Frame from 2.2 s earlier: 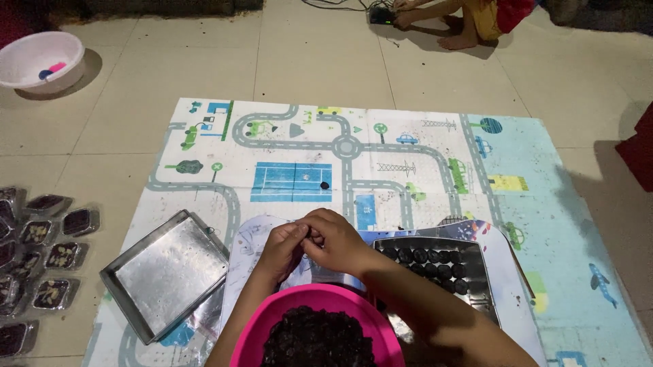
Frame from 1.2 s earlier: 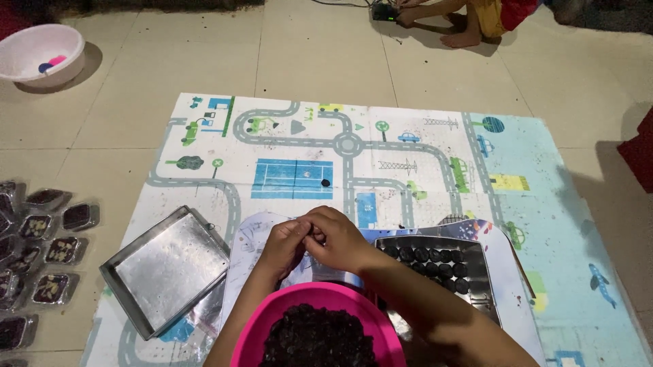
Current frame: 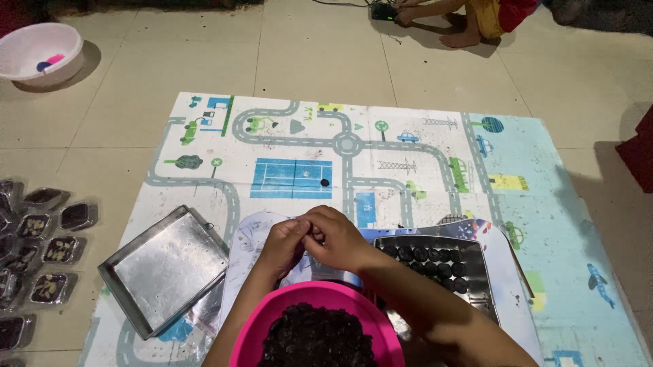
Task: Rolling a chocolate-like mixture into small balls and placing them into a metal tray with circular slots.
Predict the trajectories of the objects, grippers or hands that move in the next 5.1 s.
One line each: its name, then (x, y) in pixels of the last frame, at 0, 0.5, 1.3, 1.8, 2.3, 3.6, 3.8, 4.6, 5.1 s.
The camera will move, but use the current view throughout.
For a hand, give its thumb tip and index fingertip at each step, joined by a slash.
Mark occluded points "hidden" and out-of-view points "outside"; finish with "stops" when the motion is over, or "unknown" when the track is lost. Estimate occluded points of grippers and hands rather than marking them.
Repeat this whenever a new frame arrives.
left hand: (307, 219)/(310, 233) (307, 221)/(308, 235) (308, 219)/(309, 234) (304, 222)/(307, 234) (300, 218)/(312, 224) stops

